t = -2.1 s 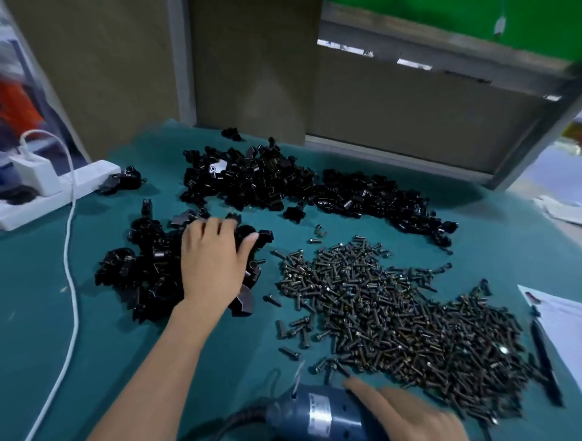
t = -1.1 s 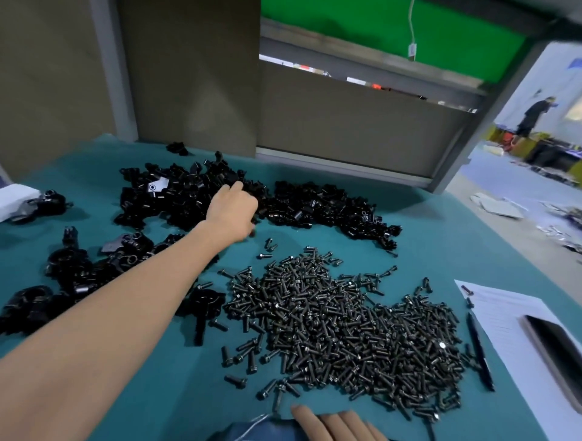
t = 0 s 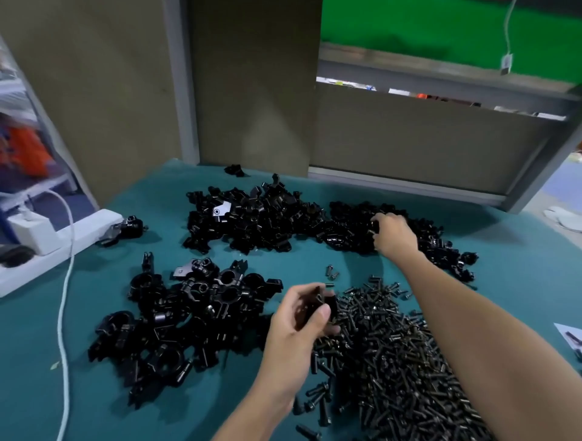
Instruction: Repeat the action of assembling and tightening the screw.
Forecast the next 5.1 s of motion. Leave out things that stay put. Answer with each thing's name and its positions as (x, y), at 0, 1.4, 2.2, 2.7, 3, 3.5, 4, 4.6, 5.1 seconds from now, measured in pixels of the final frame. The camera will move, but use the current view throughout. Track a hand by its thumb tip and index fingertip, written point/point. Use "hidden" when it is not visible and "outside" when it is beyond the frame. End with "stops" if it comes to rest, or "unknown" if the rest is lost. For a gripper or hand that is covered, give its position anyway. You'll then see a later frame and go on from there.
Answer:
black clamp body: (316, 307) (320, 296) (320, 296) (310, 283) (296, 274) (285, 270) (301, 277) (323, 300) (317, 294)
black clamp cap: (375, 227) (342, 311) (337, 303) (331, 299) (313, 293) (304, 289) (318, 301) (345, 318) (341, 315)
metal screw: hidden hidden hidden hidden hidden hidden (387, 387) (351, 304) (345, 303)
left hand: (323, 304)/(326, 287) (336, 317)/(334, 296) (332, 313)/(333, 295) (320, 301)/(318, 294) (307, 291)/(300, 290) (296, 286)/(292, 288) (311, 298)/(305, 296) (340, 320)/(332, 310) (334, 314)/(327, 307)
right hand: (377, 235)/(375, 218) (348, 313)/(332, 300) (339, 308)/(336, 280) (334, 311)/(334, 273) (409, 283)/(392, 265) (391, 396)/(377, 391) (383, 390)/(367, 375) (350, 302)/(354, 297) (363, 318)/(358, 307)

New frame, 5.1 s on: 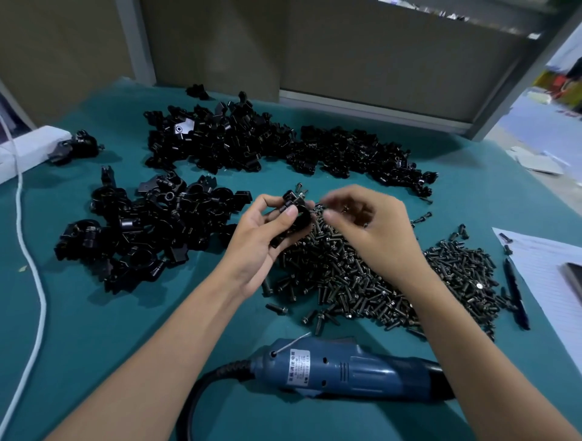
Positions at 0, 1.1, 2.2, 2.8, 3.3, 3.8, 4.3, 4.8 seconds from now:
blue electric screwdriver: (353, 374) (353, 374) (353, 374) (352, 370) (403, 255) (455, 137) (439, 141) (438, 142)
black clamp body: (287, 216) (287, 217) (288, 217) (280, 215) (269, 216) (280, 223) (291, 233) (291, 235)
black clamp cap: (302, 213) (301, 212) (302, 215) (293, 212) (278, 210) (289, 214) (300, 225) (299, 229)
metal screw: (306, 202) hidden hidden hidden hidden (284, 205) (291, 217) (295, 220)
metal screw: hidden (315, 211) (314, 213) (303, 217) hidden hidden hidden hidden
left hand: (295, 211)/(290, 207) (290, 206)/(292, 201) (290, 209)/(293, 209) (285, 211)/(292, 202) (297, 227)/(286, 192) (309, 242)/(304, 204) (321, 251)/(314, 208) (317, 252)/(312, 213)
right hand: (322, 213)/(318, 203) (323, 210)/(314, 201) (319, 210)/(307, 190) (314, 365)/(324, 342) unknown

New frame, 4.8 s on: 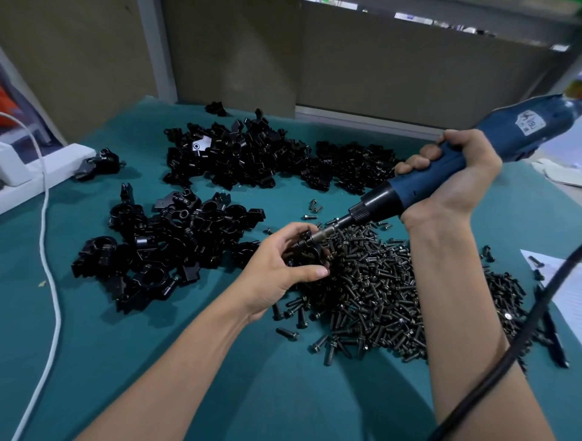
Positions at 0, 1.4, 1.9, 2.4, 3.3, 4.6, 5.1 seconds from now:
blue electric screwdriver: (459, 164) (465, 151) (475, 149) (485, 147) (485, 144) hidden hidden
black clamp body: (303, 256) (310, 262) (310, 261) (301, 248) (304, 247) (301, 273) (266, 223)
black clamp cap: (312, 249) (318, 254) (320, 253) (313, 243) (315, 242) (318, 268) (274, 217)
metal screw: hidden hidden (332, 255) (327, 253) (327, 259) (328, 273) hidden
left hand: (329, 274)/(325, 233) (335, 279)/(332, 249) (334, 282)/(331, 248) (326, 267)/(321, 237) (325, 263)/(327, 238) (329, 278)/(343, 265) (274, 233)/(277, 209)

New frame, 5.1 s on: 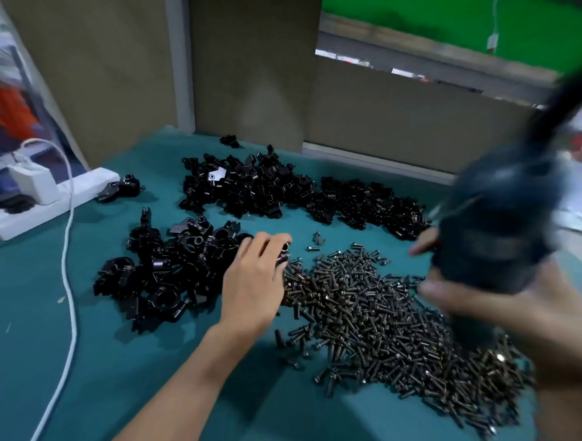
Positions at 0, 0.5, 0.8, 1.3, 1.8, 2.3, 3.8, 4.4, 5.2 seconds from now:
black clamp cap: hidden hidden hidden hidden hidden (392, 265) (360, 261) (324, 257) (317, 253)
black clamp body: hidden hidden hidden hidden hidden hidden (293, 239) (301, 263) (303, 263)

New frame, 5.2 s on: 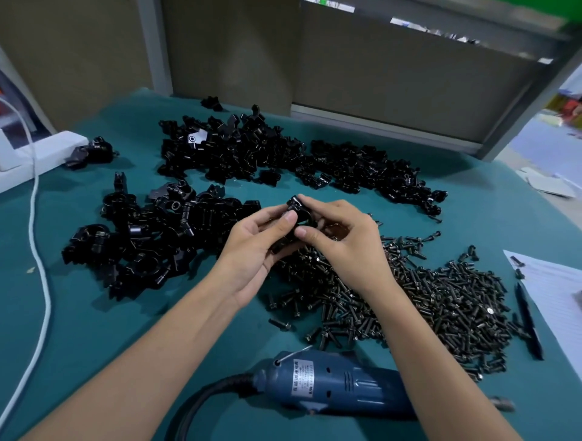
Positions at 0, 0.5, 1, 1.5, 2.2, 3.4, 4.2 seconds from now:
black clamp cap: (305, 212) (301, 211) (299, 213) (296, 216) (309, 230) (314, 227) (310, 219)
black clamp body: (290, 223) (286, 222) (285, 218) (281, 222) (295, 235) (302, 227) (296, 223)
metal screw: hidden hidden hidden hidden (382, 255) (320, 212) (312, 206)
left hand: (293, 217)/(299, 206) (287, 211)/(299, 208) (283, 207)/(295, 206) (279, 209)/(292, 209) (297, 220)/(308, 221) (306, 223)/(308, 217) (291, 208)/(304, 211)
right hand: (297, 229)/(300, 194) (292, 230)/(297, 195) (387, 192)/(374, 174) (399, 257)/(387, 248) (381, 256)/(378, 255) (322, 202)/(324, 200) (334, 198)/(339, 184)

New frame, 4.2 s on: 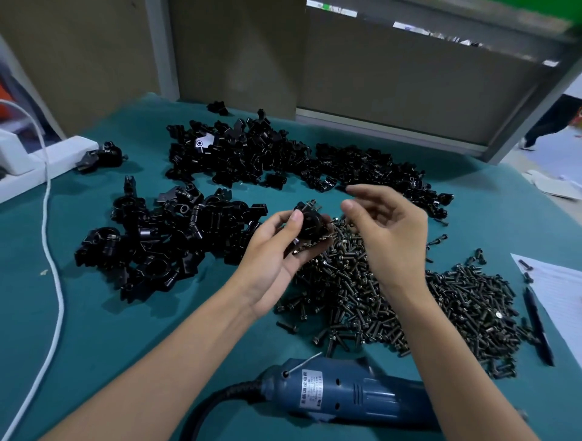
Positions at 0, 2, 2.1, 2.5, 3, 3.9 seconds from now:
blue electric screwdriver: (366, 396) hidden (476, 175) (474, 160) (465, 155) (455, 156)
black clamp cap: (316, 223) (301, 231) (303, 231) (317, 242) (314, 239) (309, 239)
black clamp body: (303, 227) (290, 239) (292, 238) (306, 248) (303, 245) (298, 246)
metal screw: (319, 210) (296, 220) (300, 220) (313, 233) (310, 230) (304, 230)
left hand: (298, 213)/(311, 215) (317, 249)/(314, 212) (319, 250)/(318, 214) (330, 265)/(332, 224) (332, 262)/(329, 221) (324, 264)/(321, 225)

